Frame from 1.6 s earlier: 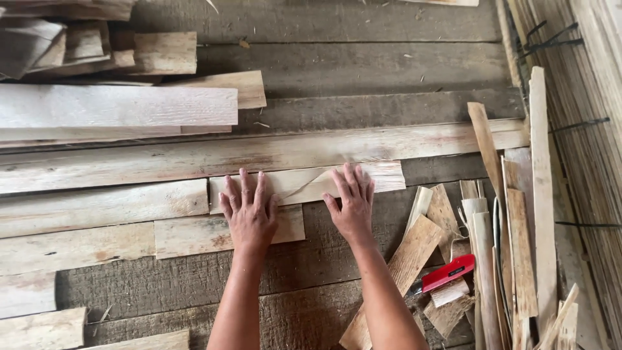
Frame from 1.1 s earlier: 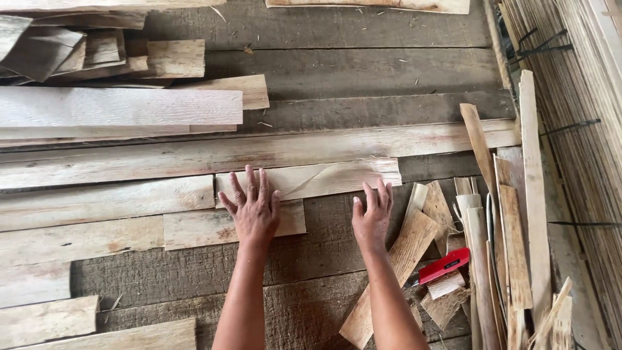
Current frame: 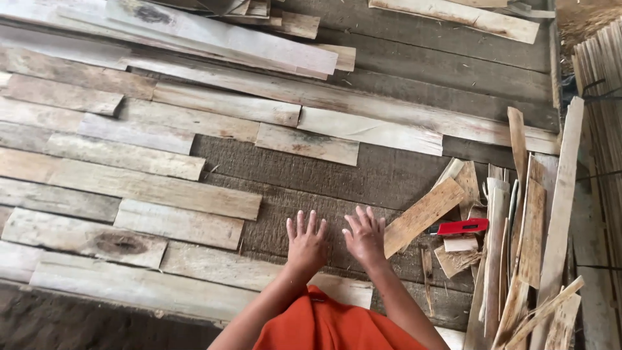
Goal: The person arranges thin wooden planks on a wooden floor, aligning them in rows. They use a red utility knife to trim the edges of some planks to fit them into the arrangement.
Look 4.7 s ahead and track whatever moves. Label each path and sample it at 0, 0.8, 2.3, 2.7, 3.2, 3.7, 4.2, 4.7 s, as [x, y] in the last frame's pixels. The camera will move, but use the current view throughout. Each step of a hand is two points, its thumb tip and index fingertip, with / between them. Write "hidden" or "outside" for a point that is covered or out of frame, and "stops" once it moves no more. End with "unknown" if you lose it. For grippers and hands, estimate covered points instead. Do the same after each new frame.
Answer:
short brown grained plank: [423, 217] [423, 217] [421, 216] [399, 201] [390, 208] stops
narrow pale wood strip: [449, 174] [449, 174] [449, 174] [449, 174] [424, 189] [446, 223] [454, 236] [451, 240]
bunch of small wood scraps: [459, 253] [459, 253] [459, 253] [459, 253] [459, 253] [459, 253] [473, 253] [468, 253]
left hand: [325, 247]/[323, 223] [341, 277]/[342, 251] [395, 250]/[389, 241] [377, 236]/[377, 219] [406, 229]/[405, 223] [443, 283]/[443, 277] [447, 259]/[450, 245] [454, 259]/[449, 252]
right hand: [344, 233]/[346, 220] [360, 275]/[363, 262] [422, 288]/[426, 264] [423, 279]/[425, 258] [427, 280]/[425, 274] [453, 266]/[466, 260] [466, 265]/[472, 264] [461, 256]/[470, 263]

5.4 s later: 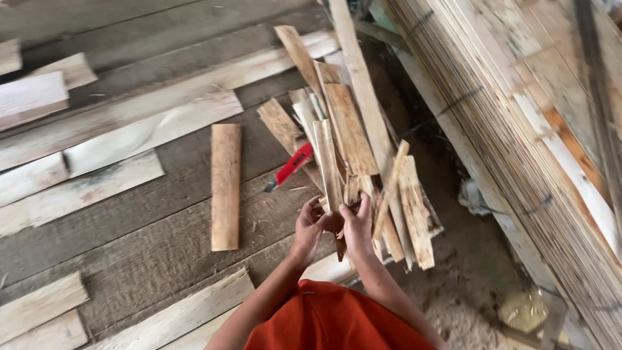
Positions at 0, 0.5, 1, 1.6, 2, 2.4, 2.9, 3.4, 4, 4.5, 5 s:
red utility knife: [291, 166] [291, 166] [291, 166] [291, 166] [291, 166] [291, 166] [291, 166] [291, 166] [291, 166] [288, 165] [273, 165]
long split wooden plank: [364, 185] [364, 185] [364, 185] [364, 185] [352, 166] [313, 125] [237, 163] [261, 191] [261, 197] [221, 205] [247, 196]
narrow pale wood strip: [329, 180] [397, 197] [401, 193] stops
bunch of small wood scraps: [345, 199] [384, 219] hidden hidden hidden hidden hidden hidden hidden hidden hidden
short tan mottled plank: [351, 129] [351, 129] [351, 132] [358, 120] [367, 126] [349, 132] stops
left hand: [333, 213]/[321, 196] [381, 234]/[383, 216] [337, 219]/[337, 204] [347, 208]/[347, 197] [350, 208]/[346, 204] [324, 187]/[322, 183] [272, 189]/[259, 167] [260, 202]/[262, 198] [244, 209]/[245, 205] [218, 217]/[211, 206] [246, 215]/[240, 205]
right hand: [341, 204]/[360, 190] [397, 217]/[416, 200] [357, 189]/[356, 178] [369, 170]/[365, 167] [378, 175]/[371, 171] [350, 166]/[338, 162] [317, 192]/[311, 159] [316, 204]/[299, 170] [312, 219]/[298, 184] [294, 184]/[281, 169] [269, 174]/[270, 161]

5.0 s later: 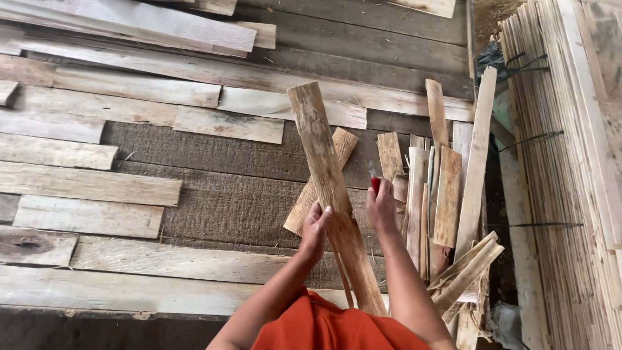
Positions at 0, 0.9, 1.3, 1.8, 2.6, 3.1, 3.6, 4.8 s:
red utility knife: [376, 187] [430, 224] [350, 257] [376, 254] [389, 250] [376, 269] [377, 272] [383, 296]
long split wooden plank: [335, 199] [477, 195] [317, 190] [306, 187] [364, 165] stops
left hand: [328, 214]/[325, 202] [365, 222]/[364, 218] [313, 199]/[313, 191] [296, 190]/[288, 176] [351, 259]/[355, 227] [359, 271]/[360, 237] stops
right hand: [368, 192]/[374, 182] [460, 194]/[457, 212] [341, 230]/[346, 227] [354, 254]/[359, 240] [389, 223]/[386, 227] [367, 247]/[369, 252] [367, 248]/[369, 251] [374, 268]/[373, 272]

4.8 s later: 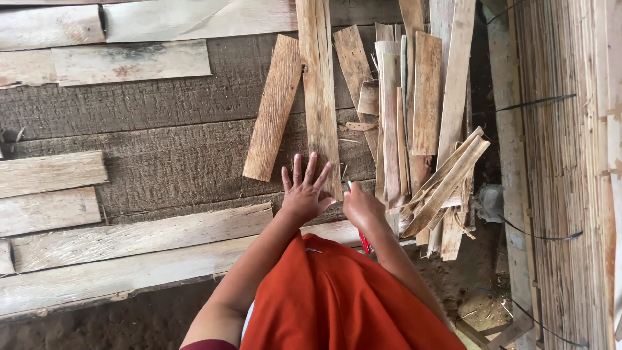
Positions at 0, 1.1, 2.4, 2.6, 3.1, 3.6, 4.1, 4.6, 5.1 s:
red utility knife: [360, 224] [352, 220] [350, 209] [350, 215] [354, 227] [355, 237] [355, 241] [366, 234] [355, 202]
right hand: [349, 196]/[350, 198] [338, 197]/[344, 197] [337, 183]/[341, 183] [336, 189]/[343, 189] [339, 204]/[345, 201] [342, 211]/[347, 211] [344, 216]/[348, 212] [353, 211]/[358, 208] [338, 187]/[340, 181]

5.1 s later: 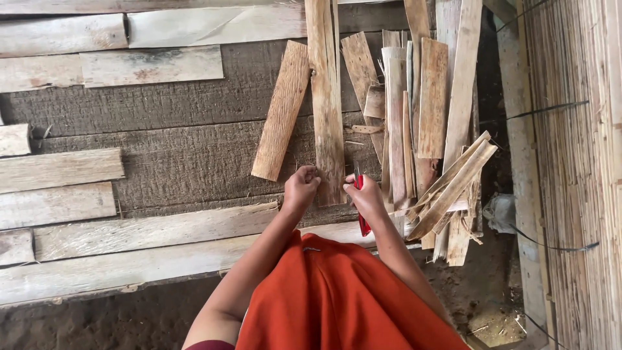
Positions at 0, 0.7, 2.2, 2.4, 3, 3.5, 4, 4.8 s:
short brown grained plank: [282, 110] [282, 110] [282, 110] [282, 110] [282, 110] [282, 110] [282, 110] [261, 107]
red utility knife: [362, 204] [365, 206] [367, 178] [370, 178] [366, 175] [371, 168] [353, 164] [332, 160]
long split wooden plank: [327, 87] [258, 71] [189, 122] [189, 116] [296, 34] [365, 55] [288, 102] [283, 111]
left hand: [322, 181]/[318, 169] [325, 169]/[316, 161] [273, 134]/[265, 128] [277, 131]/[269, 124] [315, 142]/[306, 120] [266, 130]/[281, 105] [241, 122]/[242, 121] [232, 126]/[233, 126]
right hand: [345, 190]/[347, 184] [350, 186]/[355, 185] [372, 148]/[364, 140] [372, 147]/[367, 137] [344, 162]/[344, 152] [363, 137]/[370, 116] [285, 164]/[286, 151] [295, 150]/[321, 117]

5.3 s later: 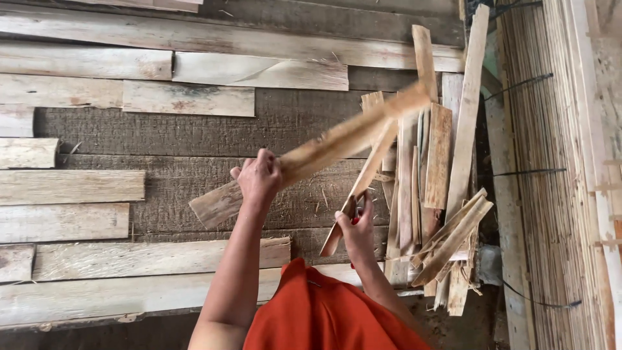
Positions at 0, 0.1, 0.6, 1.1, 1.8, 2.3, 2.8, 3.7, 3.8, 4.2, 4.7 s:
short brown grained plank: [361, 187] [363, 190] [354, 178] [311, 178] [309, 180] [309, 184] [311, 189] [306, 182] stops
red utility knife: [355, 216] [357, 218] [351, 213] [341, 227] [334, 226] [329, 221] [353, 217] [327, 179] [326, 178] [334, 205] [330, 218]
long split wooden plank: [313, 157] [321, 170] stops
left hand: [277, 162]/[272, 164] [287, 167]/[283, 168] [286, 183]/[286, 160] [297, 188]/[301, 168] [309, 198]/[301, 167] [308, 199]/[301, 166] [309, 199]/[306, 169] [311, 203]/[311, 171] [310, 200]/[311, 170] [307, 197]/[311, 171] [315, 200]/[311, 171]
right hand: [333, 214]/[363, 193] [333, 219]/[363, 195] [331, 214]/[357, 180] [305, 222]/[323, 183] [303, 221]/[321, 186] [303, 222]/[319, 188] [343, 192]/[345, 192] [317, 176]/[322, 176] [315, 174]/[320, 173] [313, 172]/[322, 164] [323, 199]/[326, 191]

